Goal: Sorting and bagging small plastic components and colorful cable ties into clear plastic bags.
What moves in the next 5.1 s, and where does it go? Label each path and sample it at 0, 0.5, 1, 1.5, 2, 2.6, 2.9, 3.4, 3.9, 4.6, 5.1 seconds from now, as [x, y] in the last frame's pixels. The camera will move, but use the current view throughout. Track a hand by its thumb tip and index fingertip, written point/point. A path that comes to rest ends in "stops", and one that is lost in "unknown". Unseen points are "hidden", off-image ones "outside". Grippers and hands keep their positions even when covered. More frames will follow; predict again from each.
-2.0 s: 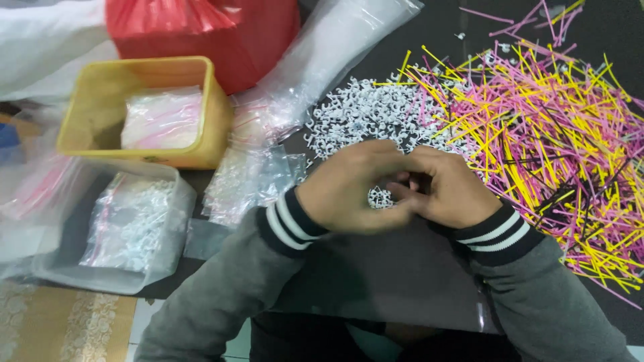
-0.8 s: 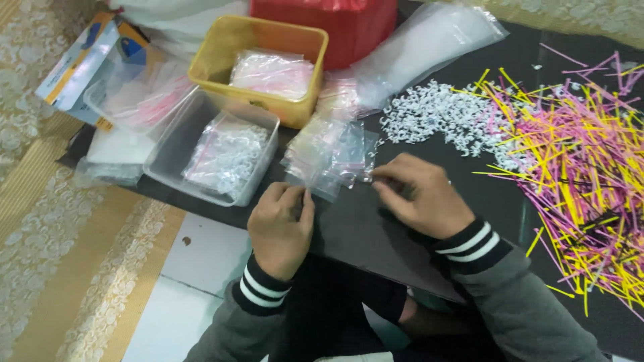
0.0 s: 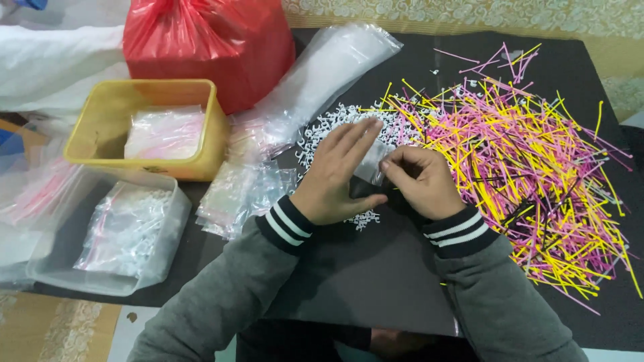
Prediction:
small clear zip bag: [373, 163] [366, 170] [364, 167] [365, 137] [353, 141] [361, 153] [354, 149] [356, 150] [362, 164] stops
left hand: [386, 197]/[383, 121] [377, 187]/[378, 146] [385, 188]/[369, 136] [371, 159]/[366, 149] [371, 162]/[367, 164] [373, 164]/[374, 164] [368, 157]/[368, 162] [369, 167]/[368, 172] [365, 168]/[371, 150] [359, 171]/[367, 158] [355, 168]/[361, 155]
right hand: [382, 164]/[381, 171] [374, 167]/[380, 172] [379, 160]/[376, 162] [367, 169]/[365, 148] [372, 167]/[369, 153] [379, 166]/[375, 156] [363, 170]/[368, 157] [380, 167]/[375, 168] [375, 169]/[371, 167] [376, 167]/[372, 150] [373, 163]/[369, 151]

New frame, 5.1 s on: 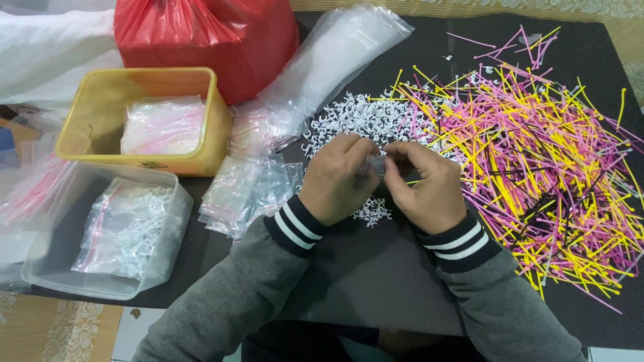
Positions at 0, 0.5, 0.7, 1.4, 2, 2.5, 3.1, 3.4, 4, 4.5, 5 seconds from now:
small clear zip bag: [374, 164] [378, 165] [377, 165] [374, 163] [370, 159] [362, 160] [364, 161] [365, 160] [372, 167] [362, 154] [358, 151]
small batch of white plastic clips: [372, 210] [372, 210] [372, 210] [372, 210] [372, 210] [364, 213] [364, 215] [364, 216] stops
left hand: [368, 166]/[376, 152] [386, 176]/[392, 136] [387, 179]/[391, 138] [382, 176]/[391, 141] [381, 170]/[384, 135] [372, 171]/[377, 132] [378, 172]/[376, 136] [378, 175]/[378, 138] [382, 180]/[384, 141] [374, 166]/[367, 128] [372, 162]/[363, 124]
right hand: [388, 161]/[384, 149] [396, 155]/[398, 149] [397, 154]/[400, 150] [387, 166]/[379, 160] [401, 166]/[391, 156] [373, 224]/[367, 211] [375, 215]/[372, 212] [387, 202]/[379, 194] [385, 161]/[381, 151] [398, 174]/[394, 163] [356, 224]/[356, 203]

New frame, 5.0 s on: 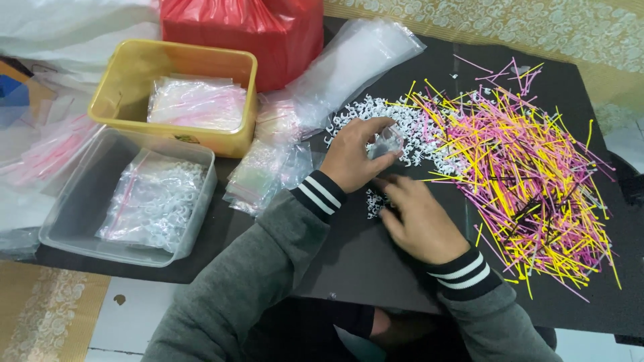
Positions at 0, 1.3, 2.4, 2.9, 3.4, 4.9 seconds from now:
small clear zip bag: [385, 143] [395, 156] [389, 149] [387, 148] [389, 149] [396, 162]
small batch of white plastic clips: [379, 204] [385, 205] [385, 205] [386, 208] [390, 209] [394, 209]
left hand: [397, 154]/[393, 119] [402, 168]/[405, 135] [398, 159]/[398, 125] [398, 158]/[396, 126] [398, 161]/[397, 129] [401, 175]/[407, 142]
right hand: [377, 209]/[376, 191] [423, 184]/[418, 173] [407, 189]/[400, 174] [388, 214]/[380, 199] [394, 218]/[389, 210] [420, 159]/[414, 149]

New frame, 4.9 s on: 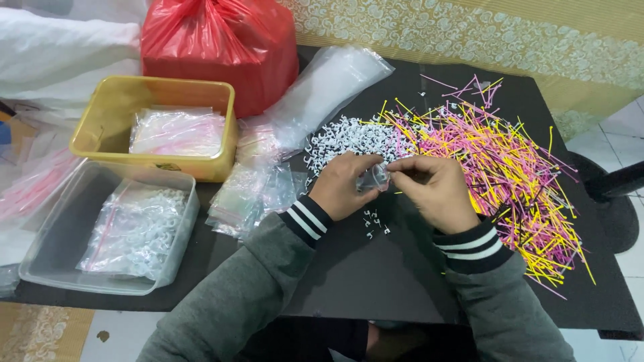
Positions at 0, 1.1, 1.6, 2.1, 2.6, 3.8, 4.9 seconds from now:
small clear zip bag: [373, 179] [372, 176] [372, 176] [374, 178] [375, 180] [373, 177] [361, 156]
small batch of white plastic clips: [375, 223] [375, 223] [388, 214] [400, 205] [387, 171] [373, 180] [360, 159]
left hand: [379, 190]/[382, 160] [379, 186]/[380, 157] [381, 187]/[382, 158] [382, 190]/[382, 159] [383, 192]/[384, 161] [382, 188]/[382, 159] [375, 164]/[368, 135]
right hand: [394, 174]/[387, 166] [381, 217]/[379, 204] [371, 234]/[366, 228] [403, 203]/[400, 193] [396, 172]/[385, 161] [393, 217]/[389, 209] [339, 228]/[330, 221]

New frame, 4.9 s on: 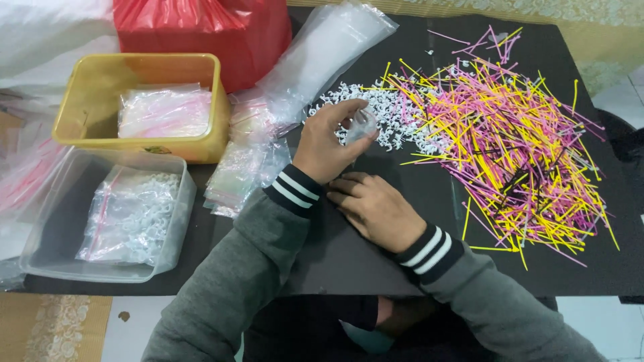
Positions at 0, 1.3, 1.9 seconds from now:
small clear zip bag: [359, 126] [370, 146] [375, 151]
small batch of white plastic clips: [358, 130] [368, 149] [373, 154]
left hand: [375, 134]/[366, 102] [383, 157]/[380, 124] [389, 161]/[386, 135]
right hand: [339, 204]/[329, 198] [391, 208]/[385, 196] [413, 150]/[411, 142]

